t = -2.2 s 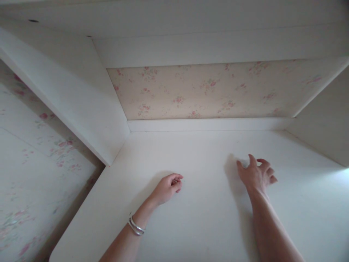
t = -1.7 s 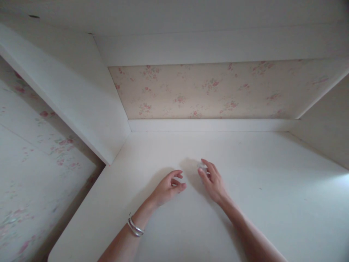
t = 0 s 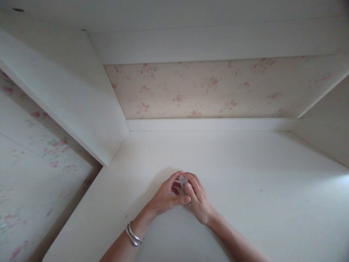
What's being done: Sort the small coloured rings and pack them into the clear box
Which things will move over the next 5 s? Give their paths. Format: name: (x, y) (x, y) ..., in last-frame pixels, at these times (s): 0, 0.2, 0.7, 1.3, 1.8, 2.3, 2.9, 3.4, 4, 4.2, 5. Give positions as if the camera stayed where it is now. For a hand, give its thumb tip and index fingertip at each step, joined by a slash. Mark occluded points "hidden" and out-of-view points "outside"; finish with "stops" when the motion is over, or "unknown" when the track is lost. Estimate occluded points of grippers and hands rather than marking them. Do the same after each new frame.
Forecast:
clear plastic compartment box: (182, 187) (182, 187) (175, 179) (150, 151) (155, 150) (190, 176) (190, 178) (189, 178) (187, 174) (187, 175) (190, 186)
clear plastic box lid: (184, 186) (185, 185) (201, 174) (201, 174) (201, 173) (194, 175) (193, 177) (192, 177) (188, 173) (187, 173) (191, 183)
bunch of small coloured rings: hidden hidden (178, 182) (150, 153) stops
left hand: (191, 198)/(186, 174) (191, 196)/(187, 176) (172, 175)/(172, 165) (154, 151)/(147, 143) (157, 149)/(156, 141) (191, 182)/(188, 165) (192, 185)/(189, 167) (191, 185)/(188, 167) (186, 178)/(186, 166) (186, 178)/(187, 167) (185, 173)/(190, 176)
right hand: (188, 184)/(181, 175) (189, 184)/(180, 177) (209, 168)/(199, 164) (208, 167)/(198, 164) (203, 170)/(198, 163) (194, 179)/(195, 166) (193, 181)/(194, 167) (190, 183)/(192, 167) (194, 176)/(191, 164) (192, 177)/(191, 164) (199, 173)/(192, 175)

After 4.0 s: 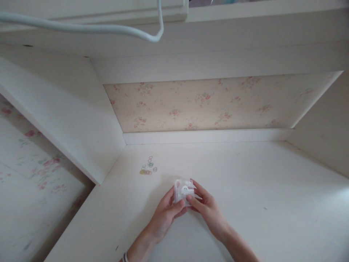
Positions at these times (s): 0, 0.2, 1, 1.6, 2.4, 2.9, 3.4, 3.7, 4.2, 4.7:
clear plastic compartment box: (184, 194) (184, 194) (188, 207) (253, 180) (249, 179) stops
clear plastic box lid: (185, 192) (184, 193) (188, 205) (252, 178) (249, 177) stops
left hand: (183, 199)/(183, 184) (183, 199)/(183, 185) (182, 193)/(187, 195) (185, 200)/(188, 205) (190, 201)/(191, 212) (188, 204)/(190, 215) (185, 207)/(187, 219) (188, 210)/(188, 223) (190, 213)/(189, 226) (190, 213)/(188, 228)
right hand: (191, 196)/(188, 181) (190, 196)/(188, 181) (196, 192)/(190, 194) (251, 168)/(250, 172) (239, 184)/(233, 181) (207, 217)/(202, 218) (205, 218)/(201, 218) (204, 218)/(202, 219) (203, 220)/(209, 230) (203, 221)/(209, 231)

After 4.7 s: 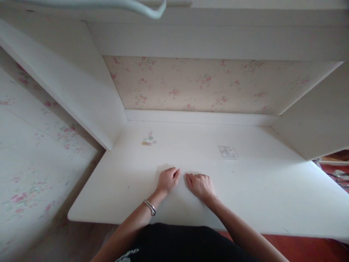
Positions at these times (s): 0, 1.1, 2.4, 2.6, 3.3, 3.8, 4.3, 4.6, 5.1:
clear plastic compartment box: (228, 153) (228, 153) (228, 153) (228, 153) (228, 153) (225, 152) (178, 173) (174, 173) (174, 172)
clear plastic box lid: (228, 151) (228, 151) (228, 151) (228, 151) (228, 151) (224, 151) (179, 171) (174, 171) (193, 165)
bunch of small coloured rings: (149, 139) (149, 139) hidden hidden (169, 143) stops
left hand: (180, 170)/(177, 178) (182, 172)/(178, 179) (159, 138)/(157, 134) (165, 141)/(163, 136) (172, 152)/(172, 148) (182, 176)/(181, 166) (182, 180)/(176, 159) stops
right hand: (188, 175)/(191, 181) (189, 173)/(192, 180) (189, 173)/(192, 180) (189, 173)/(192, 180) (213, 155)/(215, 154) (216, 152)/(222, 145) (175, 169)/(176, 160) (173, 169)/(173, 161) (200, 162)/(198, 161)

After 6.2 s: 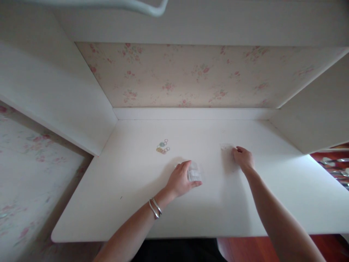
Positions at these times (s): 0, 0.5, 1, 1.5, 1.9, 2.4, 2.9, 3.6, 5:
clear plastic compartment box: (194, 172) (207, 166) (207, 156) (211, 152) (215, 152) stops
bunch of small coloured rings: (162, 147) (162, 147) (162, 147) (171, 154) (179, 160) (175, 159) (171, 158) (175, 153) (175, 153)
left hand: (201, 185)/(192, 162) (214, 177)/(204, 155) (191, 163)/(187, 151) (170, 147)/(171, 142) (182, 161)/(184, 159) (164, 157)/(167, 157) (162, 157)/(164, 154) (161, 162)/(162, 159) (161, 167)/(163, 169)
right hand: (234, 149)/(236, 147) (212, 164)/(210, 166) (215, 152)/(214, 156) (218, 152)/(216, 152) (196, 175)/(193, 176) (191, 174)/(189, 173) (180, 161)/(178, 156) (172, 164)/(169, 159) (175, 164)/(173, 163)

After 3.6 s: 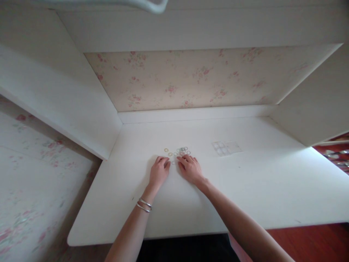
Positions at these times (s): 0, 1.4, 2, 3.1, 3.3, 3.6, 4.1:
small yellow ring: hidden hidden (176, 157) (173, 173) stops
left hand: (169, 162)/(170, 159) (170, 167)/(171, 168) (174, 175)/(177, 176) (167, 170)/(169, 171) (167, 170)/(169, 171) (167, 170)/(169, 171) (167, 162)/(169, 161)
right hand: (180, 163)/(177, 158) (183, 163)/(180, 162) (178, 157)/(176, 156) (179, 176)/(175, 175) stops

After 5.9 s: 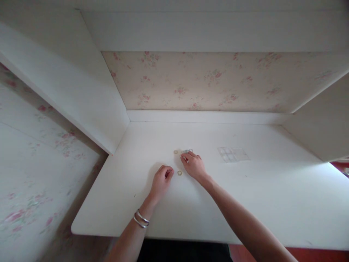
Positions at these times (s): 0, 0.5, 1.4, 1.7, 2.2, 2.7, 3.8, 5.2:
small yellow ring: (176, 152) (175, 153) (176, 157) (179, 172) (179, 172) (181, 172) hidden hidden
small yellow ring: hidden hidden hidden (175, 154) (175, 154) (177, 155) (183, 171) (179, 170)
left hand: (173, 171)/(173, 172) (172, 172)/(174, 174) (173, 173)/(175, 174) (174, 172)/(175, 173) (173, 171)/(174, 173) (177, 158)/(178, 157) (182, 173)/(183, 173) (178, 172)/(179, 170)
right hand: (183, 157)/(181, 157) (177, 154)/(177, 156) (178, 158)/(176, 159) (183, 172)/(180, 174) (185, 176)/(181, 175) (192, 176)/(188, 176) (192, 176)/(188, 175) (189, 175)/(185, 176)

